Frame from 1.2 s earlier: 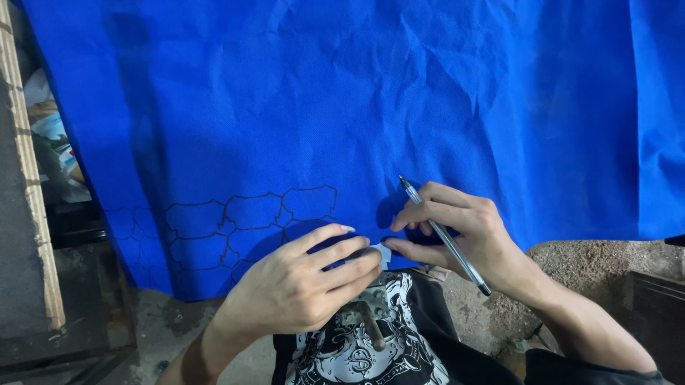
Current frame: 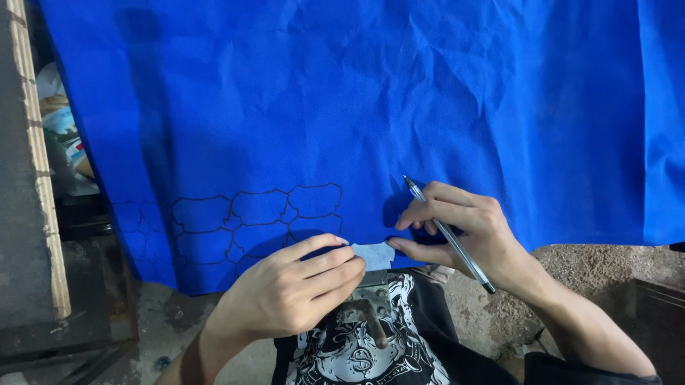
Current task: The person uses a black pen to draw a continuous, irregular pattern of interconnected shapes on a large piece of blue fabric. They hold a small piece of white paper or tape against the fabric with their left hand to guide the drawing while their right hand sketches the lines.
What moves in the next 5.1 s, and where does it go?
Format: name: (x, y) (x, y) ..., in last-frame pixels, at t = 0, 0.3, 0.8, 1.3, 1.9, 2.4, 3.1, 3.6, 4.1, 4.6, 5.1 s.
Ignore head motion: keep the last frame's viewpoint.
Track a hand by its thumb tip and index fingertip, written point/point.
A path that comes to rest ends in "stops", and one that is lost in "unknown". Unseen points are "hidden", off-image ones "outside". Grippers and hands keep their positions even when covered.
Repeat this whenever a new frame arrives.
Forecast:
clear ballpoint pen with black ends: (448, 234) (449, 236) (499, 216) (457, 224) (433, 239) (429, 244) (429, 246) (431, 246) (433, 248) (436, 239) (432, 246)
right hand: (390, 247)/(395, 230) (391, 249)/(396, 229) (433, 196)/(388, 206) (392, 238)/(398, 235) (373, 248)/(380, 247) (369, 247)/(381, 247) (369, 249)/(381, 248) (370, 248)/(387, 250) (370, 248)/(388, 250) (377, 246)/(380, 243) (368, 248)/(383, 247)

